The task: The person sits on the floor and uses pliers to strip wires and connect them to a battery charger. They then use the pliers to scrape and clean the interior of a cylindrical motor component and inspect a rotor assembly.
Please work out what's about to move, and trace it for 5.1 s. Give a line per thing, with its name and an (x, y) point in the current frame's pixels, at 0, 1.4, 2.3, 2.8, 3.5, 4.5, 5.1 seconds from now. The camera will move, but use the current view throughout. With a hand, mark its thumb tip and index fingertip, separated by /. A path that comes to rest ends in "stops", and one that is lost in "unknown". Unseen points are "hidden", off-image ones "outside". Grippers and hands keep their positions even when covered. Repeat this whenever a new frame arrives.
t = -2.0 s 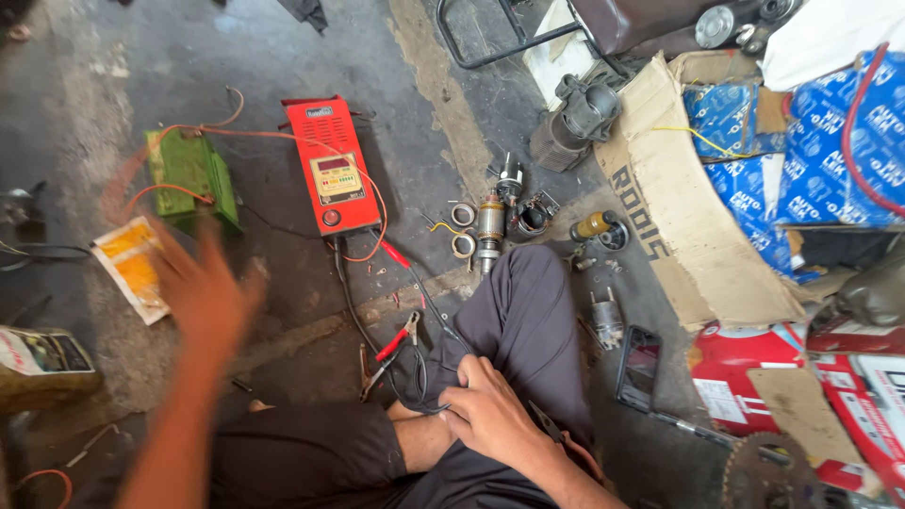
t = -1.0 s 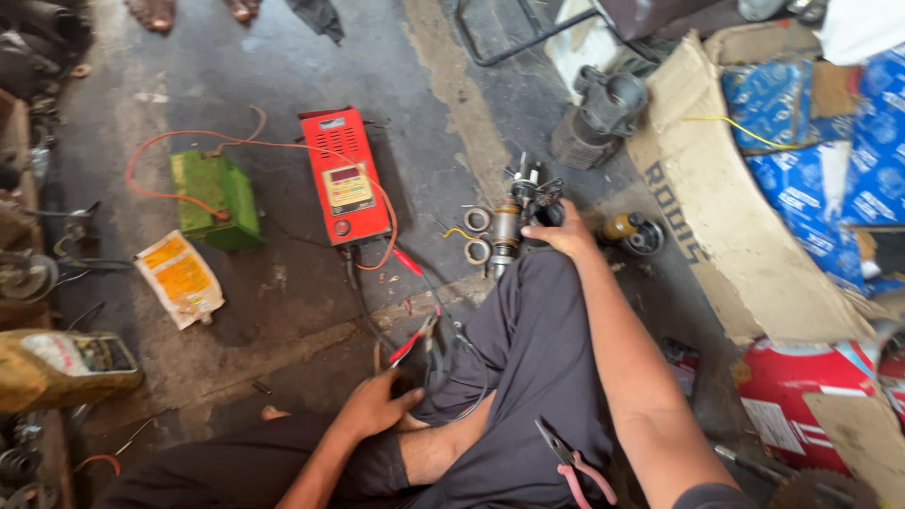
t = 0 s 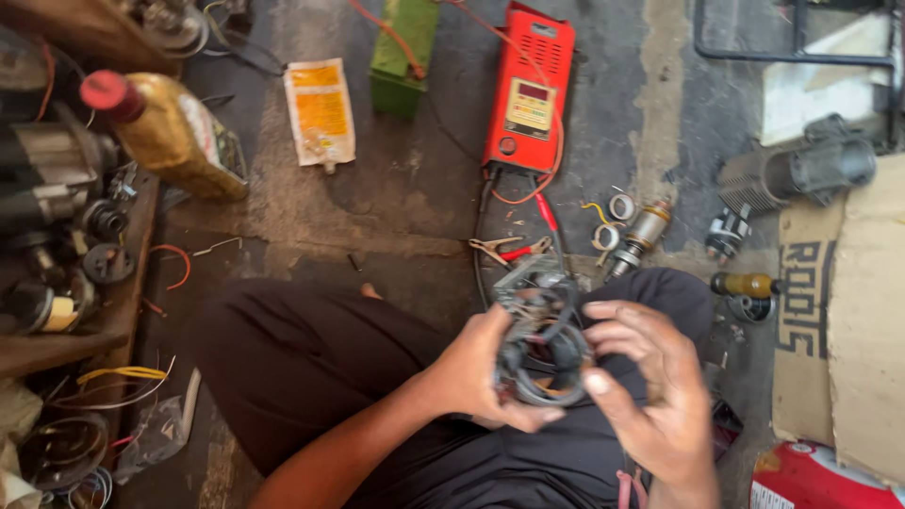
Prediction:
cylindrical metal motor housing: (546, 362) (516, 353) (512, 376) (515, 384) (521, 395) stops
pink-handled pliers: (626, 485) (642, 481) (614, 410) (608, 400) (597, 395) (595, 386) (595, 388)
square metal brush holder plate: (534, 286) (551, 300) (562, 330) (560, 329) (563, 333) (553, 325) (552, 325)
left hand: (550, 417)/(545, 299) (529, 394)/(512, 295) (532, 420)/(521, 317) (530, 438)/(530, 325) (524, 457)/(548, 348) (516, 448)/(558, 353) (519, 440)/(554, 366)
right hand: (584, 373)/(621, 308) (629, 505)/(635, 495) (613, 413)/(617, 420) (609, 387)/(613, 406) (600, 390)/(612, 406) (599, 398)/(602, 397) (600, 390)/(599, 387)

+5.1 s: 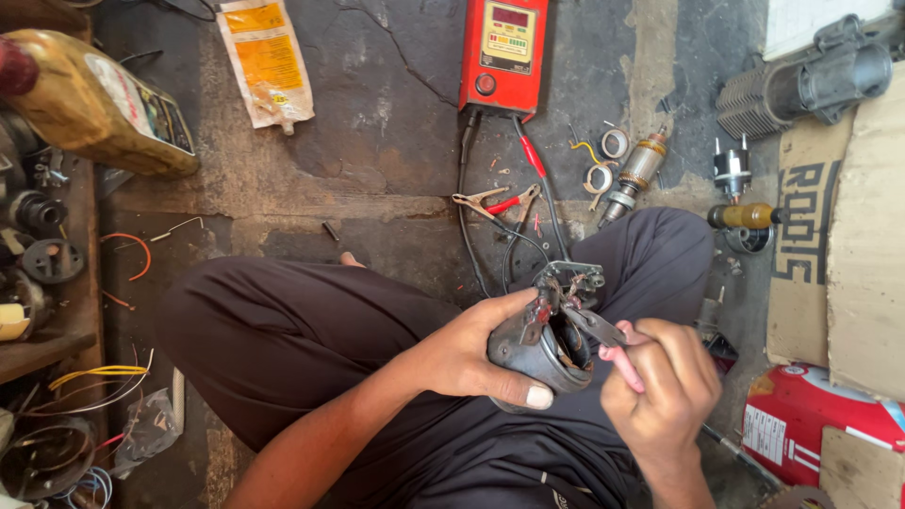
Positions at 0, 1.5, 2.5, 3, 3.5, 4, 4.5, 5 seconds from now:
cylindrical metal motor housing: (540, 356) (536, 375) (543, 354) (548, 380) (549, 375) (556, 388) (557, 383) (555, 396)
pink-handled pliers: (614, 341) (599, 340) (595, 328) (613, 323) (673, 359) (666, 331) (651, 358) (641, 376)
square metal brush holder plate: (571, 280) (583, 285) (568, 278) (556, 296) (580, 299) (603, 313) (592, 289) (607, 311)
left hand: (540, 404)/(573, 324) (521, 412)/(571, 329) (559, 408)/(566, 313) (547, 424)/(577, 329) (546, 410)/(576, 324) (551, 430)/(588, 335) (553, 435)/(575, 313) (551, 445)/(592, 331)
right hand: (622, 344)/(622, 343) (598, 367)/(592, 334) (600, 358)/(599, 331) (624, 389)/(618, 374) (708, 420)/(669, 370) (687, 401)/(649, 344) (691, 421)/(637, 370) (661, 419)/(624, 369)

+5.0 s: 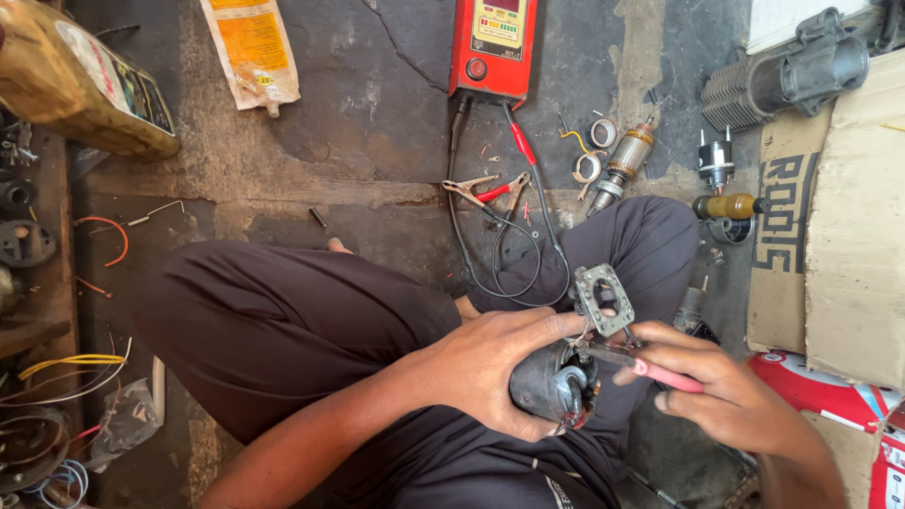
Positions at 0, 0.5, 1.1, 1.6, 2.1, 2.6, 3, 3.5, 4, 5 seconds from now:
cylindrical metal motor housing: (552, 383) (548, 395) (549, 368) (546, 362) (546, 358) (549, 373) (557, 371) (552, 329) (503, 273) (489, 265)
pink-handled pliers: (636, 365) (617, 369) (597, 348) (595, 350) (606, 347) (609, 343) (607, 325) (645, 258) (607, 241) (578, 296)
square metal brush holder plate: (604, 298) (608, 312) (585, 274) (585, 292) (588, 293) (578, 291) (576, 280) (603, 242) (576, 215) hidden
left hand: (547, 432)/(589, 318) (539, 439)/(595, 337) (548, 411)/(574, 312) (534, 400)/(563, 326) (537, 394)/(568, 323) (543, 409)/(582, 320) (559, 426)/(587, 319) (560, 376)/(568, 286) (525, 313)/(496, 219) (497, 284)/(485, 208)
right hand: (656, 407)/(619, 358) (645, 397)/(616, 379) (609, 364)/(601, 364) (596, 356)/(586, 320) (613, 340)/(631, 325) (594, 332)/(641, 319) (610, 287)/(643, 303) (615, 266)/(629, 283) (601, 259)/(590, 272) (603, 335)/(577, 303)

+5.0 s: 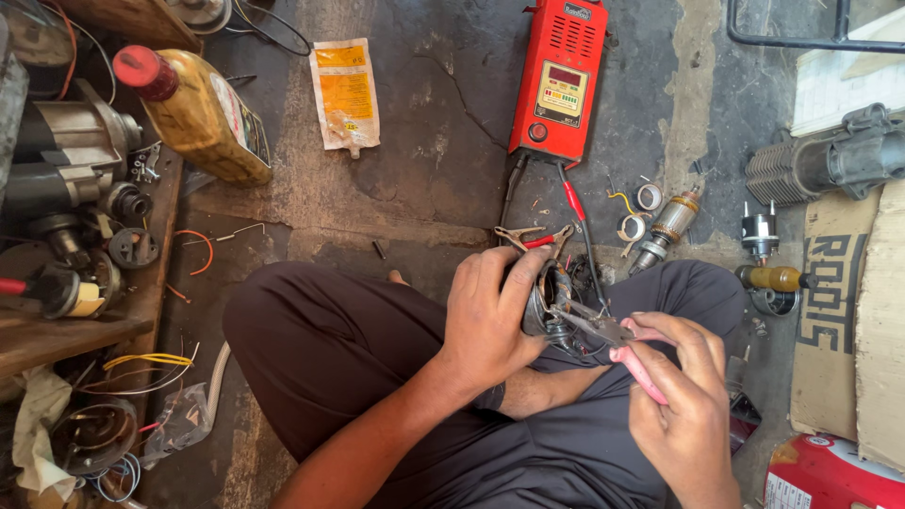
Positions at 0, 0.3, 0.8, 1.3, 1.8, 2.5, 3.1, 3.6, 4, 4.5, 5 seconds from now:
cylindrical metal motor housing: (539, 300) (538, 302) (534, 287) (539, 289) (540, 292) (537, 296) (537, 395) (548, 406) (557, 406) (549, 401) (545, 401)
pink-handled pliers: (619, 338) (611, 347) (623, 358) (622, 368) (579, 383) (604, 381) (670, 353) (652, 357) (647, 359) (634, 376) (644, 369)
left hand: (542, 319)/(543, 248) (530, 317)/(545, 250) (545, 295)/(563, 260) (542, 304)/(577, 280) (542, 302)/(568, 274) (546, 316)/(547, 256) (504, 385)/(580, 367) (515, 393)/(584, 380) (528, 393)/(590, 376) (516, 367)/(597, 382) (512, 374)/(584, 380)
right hand: (641, 378)/(619, 344) (635, 381)/(613, 347) (658, 398)/(627, 358) (653, 395)/(630, 373) (605, 443)/(584, 417) (617, 448)/(586, 414) (699, 366)/(689, 339) (682, 375)/(669, 347) (667, 374)/(666, 352) (660, 388)/(641, 375) (655, 405)/(644, 384)

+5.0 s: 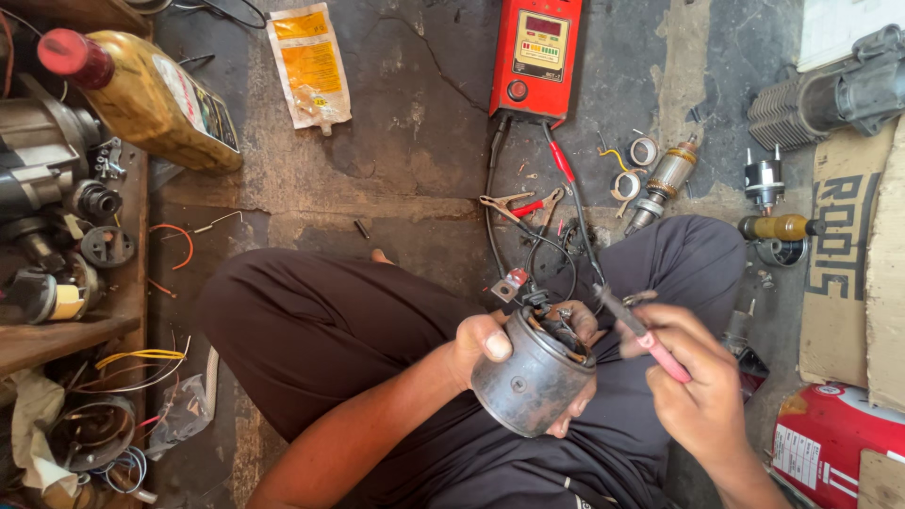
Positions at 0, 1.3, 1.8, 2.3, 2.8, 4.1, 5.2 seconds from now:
cylindrical metal motor housing: (533, 373) (575, 361) (574, 359) (576, 361) (577, 363) (586, 374) (563, 401)
pink-handled pliers: (639, 332) (634, 349) (646, 350) (628, 347) (612, 337) stops
left hand: (497, 349)/(574, 349) (584, 409)/(565, 311) (581, 400)/(559, 310) (581, 402)/(558, 313) (597, 423)/(574, 314) (595, 434)/(580, 325) (547, 413)/(611, 372)
right hand: (652, 368)/(639, 348) (652, 357)/(663, 354) (661, 359)/(665, 341) (652, 350)/(647, 328) (627, 344)/(626, 307) (633, 368)/(625, 341) (635, 368)/(630, 330)

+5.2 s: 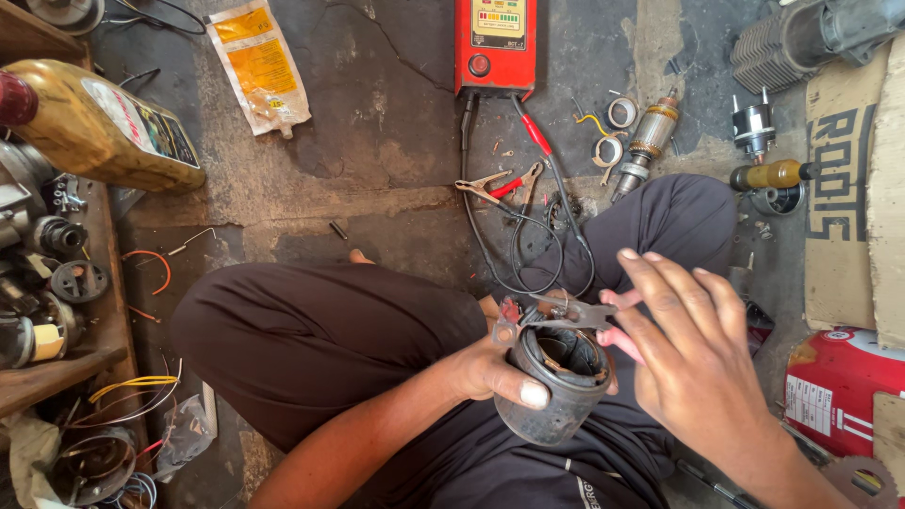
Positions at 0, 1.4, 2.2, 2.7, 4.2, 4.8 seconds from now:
cylindrical metal motor housing: (552, 383) (518, 285) (516, 289) (522, 296) (510, 294) (518, 308)
pink-handled pliers: (597, 318) (643, 325) (641, 325) (631, 324) (645, 313) (660, 327)
left hand: (533, 399)/(600, 346) (477, 249)/(547, 266) (503, 291)/(520, 249) (533, 324)/(515, 254) (467, 261)/(535, 265) (479, 262)/(527, 277)
right hand: (622, 341)/(613, 302) (677, 383)/(639, 334) (670, 382)/(635, 337) (665, 382)/(627, 335) (658, 316)/(657, 320) (667, 321)/(713, 317)

